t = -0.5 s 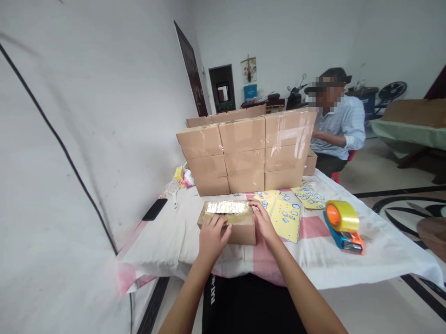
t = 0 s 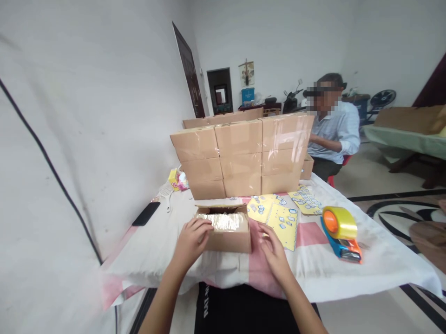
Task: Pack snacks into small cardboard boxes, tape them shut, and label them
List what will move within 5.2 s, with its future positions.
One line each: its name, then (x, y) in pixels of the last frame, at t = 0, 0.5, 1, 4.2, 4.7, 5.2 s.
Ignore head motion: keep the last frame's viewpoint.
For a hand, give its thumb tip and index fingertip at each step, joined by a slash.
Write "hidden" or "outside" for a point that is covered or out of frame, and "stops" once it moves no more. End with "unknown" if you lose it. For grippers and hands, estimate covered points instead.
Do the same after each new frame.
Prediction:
blue and orange tape dispenser with yellow roll: (341, 233) (341, 233) (341, 233) (335, 233) (309, 250) (283, 247)
left hand: (206, 231)/(213, 229) (207, 223)/(210, 225) (208, 217)/(211, 218) (225, 233)/(220, 212) (239, 235)/(238, 223) (281, 263)/(287, 271)
right hand: (261, 238)/(258, 226) (214, 255)/(210, 252) (215, 249)/(214, 252) (331, 231)/(340, 232) (317, 243)/(311, 238) (292, 243)/(282, 246)

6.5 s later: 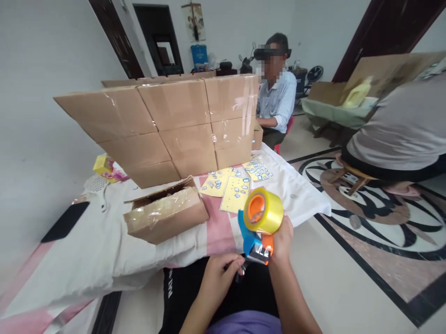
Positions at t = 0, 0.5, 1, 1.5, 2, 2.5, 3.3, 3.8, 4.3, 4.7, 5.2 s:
blue and orange tape dispenser with yellow roll: (260, 224) (250, 232) (238, 242) (247, 214) (242, 229) (236, 269) (245, 268) (271, 192) (269, 189) stops
strip of clear tape: (243, 268) (239, 270) (234, 272) (229, 274) (222, 292) hidden hidden (149, 294) (138, 304) outside outside
left hand: (241, 258)/(242, 276) (233, 271)/(233, 280) (224, 270)/(228, 272) (223, 278)/(227, 288) (221, 280)/(224, 292) (222, 291)/(225, 293) (190, 283)/(196, 281) (148, 273)/(158, 268) (126, 280)/(142, 265) (149, 321)/(166, 297) outside/(143, 272)

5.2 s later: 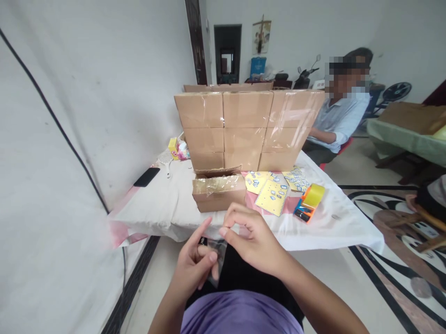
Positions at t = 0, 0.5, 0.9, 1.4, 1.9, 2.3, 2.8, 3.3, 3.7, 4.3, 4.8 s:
strip of clear tape: (217, 257) (213, 232) (208, 204) (219, 189) (226, 180) (227, 170) (221, 179) (219, 180) (221, 181) (222, 183) hidden
left hand: (214, 248)/(207, 219) (204, 219)/(206, 212) (200, 202)/(199, 203) (213, 182)/(216, 175) (217, 187)/(219, 180) (217, 187)/(219, 183) (213, 185)/(215, 180) (213, 190)/(218, 190) (216, 192)/(221, 189) (217, 194)/(223, 190) (221, 196)/(227, 188)
right hand: (223, 226)/(228, 237) (207, 215)/(213, 220) (208, 192)/(214, 198) (260, 147)/(267, 178) (224, 170)/(227, 172) (222, 154)/(227, 159) (219, 170)/(222, 174) (219, 174)/(221, 177) (220, 173)/(221, 176) (221, 176)/(221, 167) (219, 174)/(220, 175)

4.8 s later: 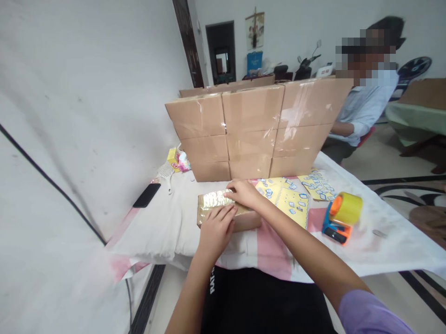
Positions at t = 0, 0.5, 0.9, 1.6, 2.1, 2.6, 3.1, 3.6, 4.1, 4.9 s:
small blue-edged white label: hidden hidden hidden hidden hidden (278, 202) (273, 230) (271, 232) (269, 235) (267, 237)
left hand: (231, 220)/(238, 209) (226, 229)/(232, 216) (226, 228)/(232, 213) (227, 225)/(231, 210) (228, 225)/(231, 210) (237, 228)/(239, 219) (266, 231)/(272, 239) (265, 231)/(266, 236) (266, 229)/(264, 237) (263, 227)/(260, 236)
right hand: (226, 191)/(228, 191) (299, 195)/(293, 195) (294, 203)/(291, 205) (296, 205)/(295, 206) (291, 186)/(293, 183) (282, 196)/(280, 198) (274, 221)/(273, 221) (277, 230)/(273, 231) (281, 236)/(278, 241) (276, 244)/(276, 249)

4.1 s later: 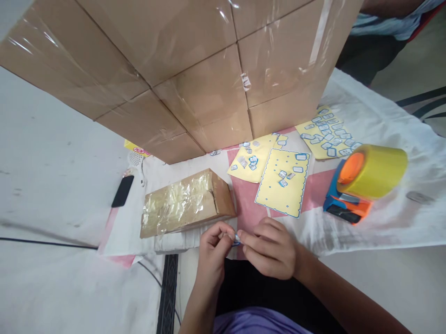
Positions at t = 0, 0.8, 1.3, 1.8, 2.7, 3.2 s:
small blue-edged white label: (236, 241) (236, 242) (232, 253) (225, 191) (223, 192) (223, 197)
small pale blue label backing: hidden (235, 234) (228, 231) (196, 223) (144, 211) hidden
left hand: (233, 231)/(233, 240) (231, 227)/(230, 236) (223, 227)/(225, 236) (126, 216)/(124, 223) (141, 204)/(138, 213) (141, 204)/(141, 211)
right hand: (248, 247)/(245, 254) (244, 256)/(245, 261) (241, 271)/(239, 280) (224, 188)/(223, 178) (228, 195)/(222, 194) (229, 212)/(223, 187)

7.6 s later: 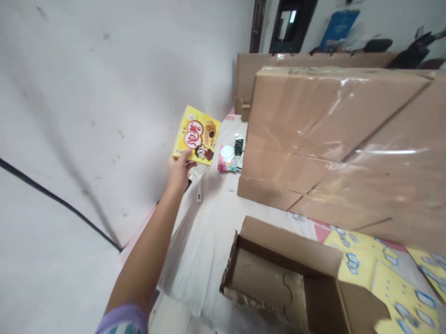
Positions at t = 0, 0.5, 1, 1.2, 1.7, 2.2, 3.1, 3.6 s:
small cardboard box: hidden (274, 282) (292, 318) (292, 313) (295, 318) (302, 331) outside outside
small pale blue label backing: hidden hidden (204, 298) (228, 288) (221, 275) (290, 309) outside hidden
yellow snack box: (197, 135) (304, 295) (280, 298) stops
left hand: (193, 150)/(194, 151) (277, 333)/(277, 301) outside/(215, 267) outside/(242, 281) (253, 290)/(238, 262) (293, 316)/(294, 288) outside outside/(340, 326)

